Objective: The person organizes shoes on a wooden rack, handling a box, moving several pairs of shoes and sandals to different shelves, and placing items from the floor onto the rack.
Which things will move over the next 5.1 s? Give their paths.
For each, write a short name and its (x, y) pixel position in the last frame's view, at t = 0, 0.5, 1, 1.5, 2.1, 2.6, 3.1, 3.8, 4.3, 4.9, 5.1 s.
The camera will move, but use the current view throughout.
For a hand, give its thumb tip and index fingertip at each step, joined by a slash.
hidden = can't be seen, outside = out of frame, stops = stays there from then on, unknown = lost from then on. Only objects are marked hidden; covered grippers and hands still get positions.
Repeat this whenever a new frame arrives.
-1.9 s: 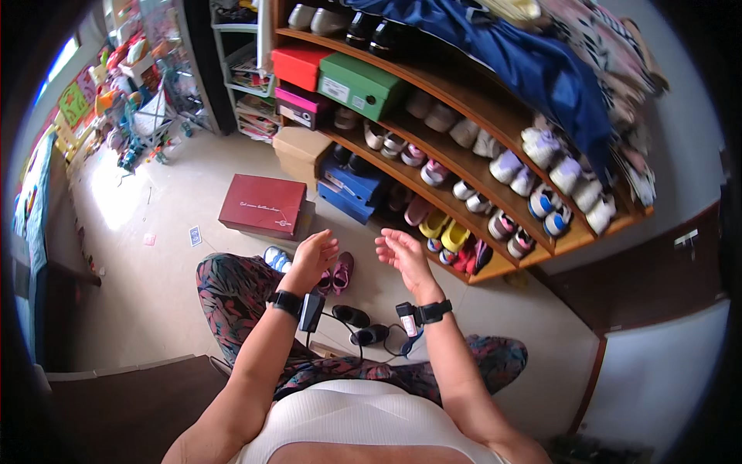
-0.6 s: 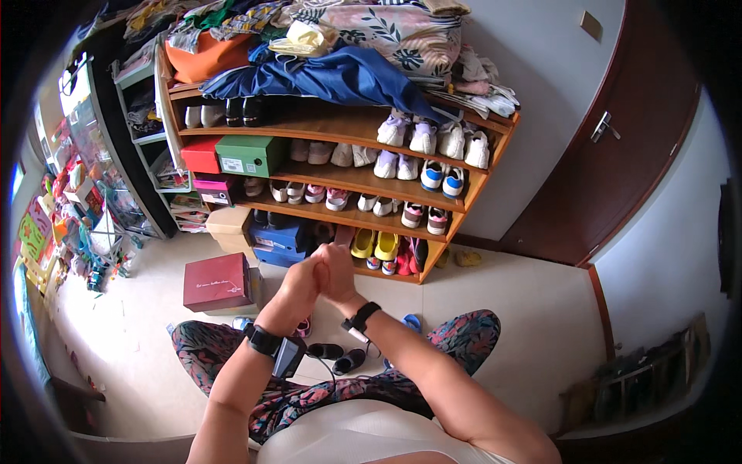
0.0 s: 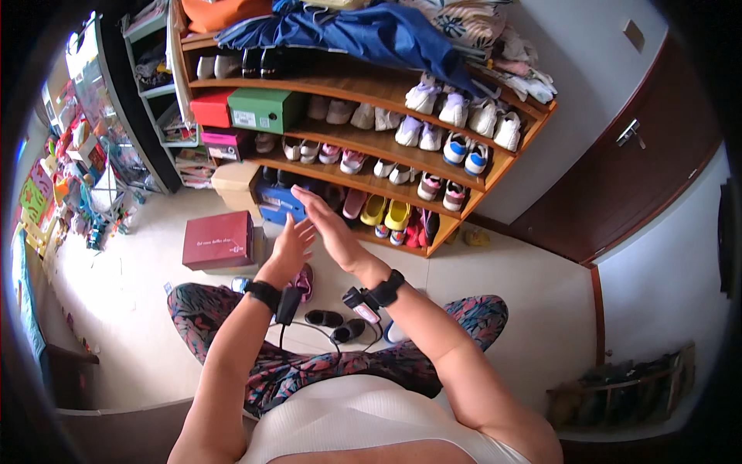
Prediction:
dark red shoebox lid: (218, 239) (218, 239) (218, 239) (218, 239) (218, 239) (218, 239) (213, 243) (191, 213) (178, 218) (158, 228) (154, 233)
white tissue paper: hidden hidden hidden hidden hidden hidden hidden (220, 242) (220, 242) (218, 234) (229, 218)
white and lavender sneaker: (454, 109) (454, 109) (454, 109) (445, 104) (449, 103) (416, 105) stops
left hand: (287, 217)/(307, 217) (323, 224)/(321, 198) (243, 218)/(250, 219) (260, 208)/(267, 211) (251, 208)/(256, 211) (219, 259)/(220, 262) (233, 263)/(238, 266) (174, 234)/(187, 239) (156, 229)/(161, 230) (123, 257)/(129, 247) (120, 264)/(127, 254)
right hand: (303, 207)/(287, 190) (327, 207)/(304, 205) (409, 146)/(412, 141) (423, 93)/(440, 84) (428, 94)/(440, 88) (366, 153)/(368, 138) (334, 226)/(330, 215) (333, 226)/(329, 216) (291, 240)/(286, 233) (232, 228)/(230, 224) (232, 196)/(233, 199)

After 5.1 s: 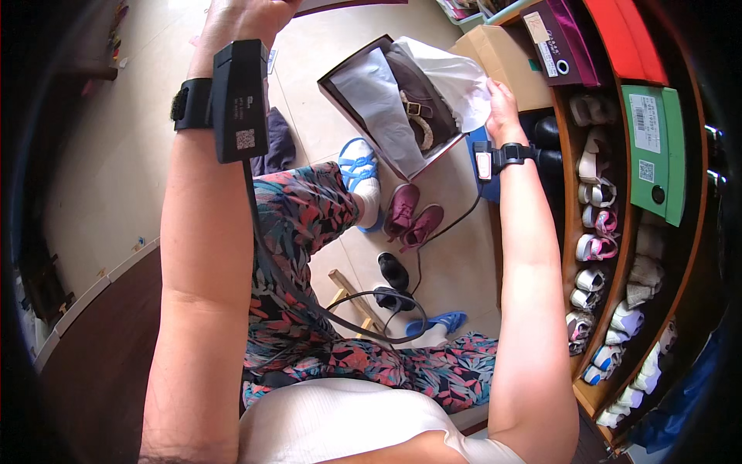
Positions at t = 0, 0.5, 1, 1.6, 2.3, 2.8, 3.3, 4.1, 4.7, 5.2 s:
dark red shoebox: (392, 108) (392, 108) (392, 108) (392, 108) (387, 109) (386, 111) (412, 128) (355, 78) stops
dark red shoebox lid: (342, 3) outside outside (424, 101) (400, 110) (398, 109) (431, 129) (401, 103) stops
white tissue paper: (450, 81) (434, 62) (402, 99) hidden hidden hidden hidden hidden hidden hidden
silver sandal and cream shoe bunch: (591, 110) (591, 110) (591, 110) (591, 110) (591, 110) (591, 110) (591, 110) (587, 104) (584, 164) (607, 350)
left hand: outside outside outside (408, 126)/(403, 143) (316, 87)/(309, 90) (328, 98)/(329, 73) (374, 81)/(367, 93) (584, 111)/(588, 107) (587, 180)/(579, 160) (577, 347)/(579, 346)
right hand: (486, 74)/(482, 75) (444, 84)/(449, 61) (408, 129)/(419, 116) (439, 120)/(445, 120) (418, 151)/(428, 155) (437, 142)/(420, 144) (444, 168)/(429, 160) (512, 284)/(512, 259) (529, 315)/(526, 296) (540, 360)/(536, 344)

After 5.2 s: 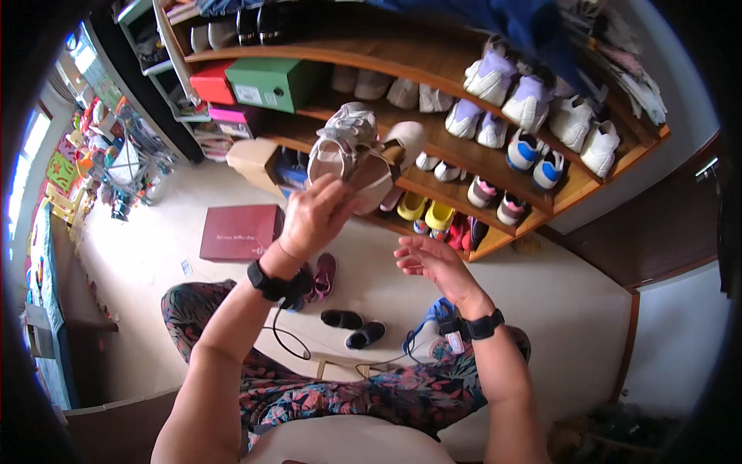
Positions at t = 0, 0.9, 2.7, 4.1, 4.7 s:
silver sandal and cream shoe bunch: (365, 157) (429, 55) (341, 207) (366, 257) (366, 257)
left hand: (355, 195)/(346, 193) (404, 59)/(398, 37) (349, 230)/(337, 224) (228, 215)/(220, 208) (213, 231)/(221, 242)
right hand: (414, 243)/(402, 241) (431, 255)/(420, 249) (412, 242)/(400, 241) (359, 239)/(368, 228) (273, 240)/(278, 246)

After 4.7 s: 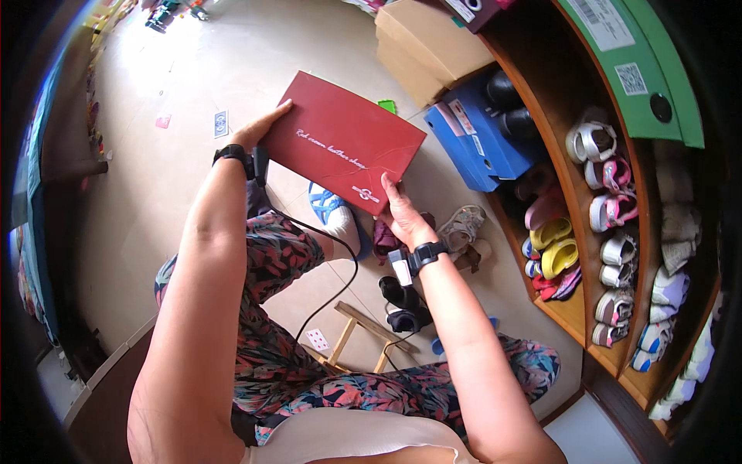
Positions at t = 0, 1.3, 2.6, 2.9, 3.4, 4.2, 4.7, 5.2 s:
dark red shoebox: (342, 142) (643, 397) hidden hidden hidden hidden hidden hidden
dark red shoebox lid: (342, 139) (646, 403) hidden hidden hidden hidden hidden hidden
pale green shoebox with orange pattern: hidden hidden hidden hidden hidden (359, 141) (334, 128) (358, 119)
left hand: (293, 99)/(294, 112) (615, 405)/(632, 294) unknown
right hand: (389, 172)/(380, 166) (590, 430)/(610, 383) unknown

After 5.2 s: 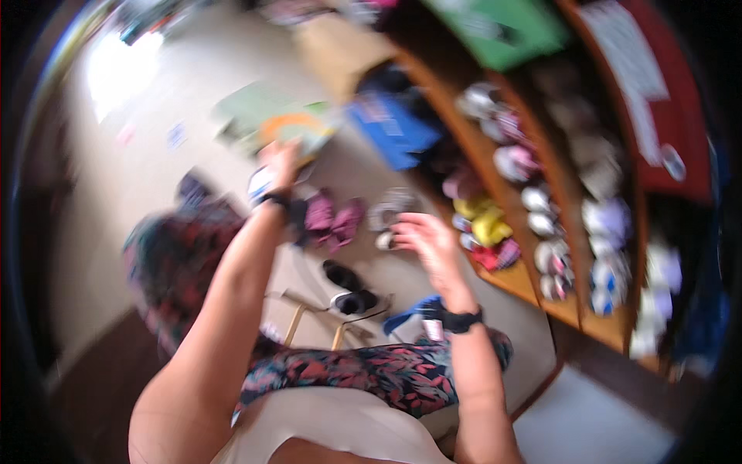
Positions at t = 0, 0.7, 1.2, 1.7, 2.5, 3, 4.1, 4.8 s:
pale green shoebox with orange pattern: (274, 123) (248, 140) (267, 140) (270, 141) (270, 136) (309, 173) (448, 345) (429, 290)
left hand: (300, 145)/(292, 148) (324, 118)/(297, 122) (283, 161)/(282, 177) (275, 169)/(273, 175) (218, 140)/(233, 156) (274, 168)/(283, 176) (397, 320)/(425, 289) (392, 280)/(386, 272)

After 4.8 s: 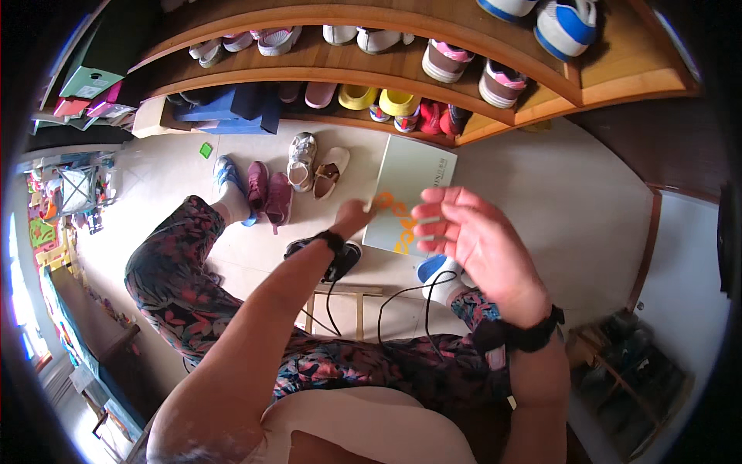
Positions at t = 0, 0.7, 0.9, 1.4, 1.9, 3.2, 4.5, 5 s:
pale green shoebox with orange pattern: (408, 195) (403, 186) (403, 186) (403, 186) (403, 186) (403, 186) (403, 186) (410, 176)
pair of yellow clogs: (378, 100) (373, 114) (354, 154) (284, 188) (268, 180) (276, 177) stops
pair of black lace-up shoes: hidden hidden hidden hidden hidden hidden (409, 198) (424, 209)
left hand: (373, 210)/(366, 205) (371, 81)/(367, 68) (348, 165)/(334, 167) (281, 200)/(273, 203) (265, 170)/(253, 161) (325, 197)/(324, 192) (406, 247)/(403, 224) (378, 207)/(379, 201)
right hand: (450, 203)/(429, 195) (423, 215)/(404, 208) (429, 220)/(408, 216) (505, 189)/(479, 179) (514, 183)/(488, 171) (499, 188)/(477, 177) (463, 229)/(461, 226) (445, 215)/(428, 213)

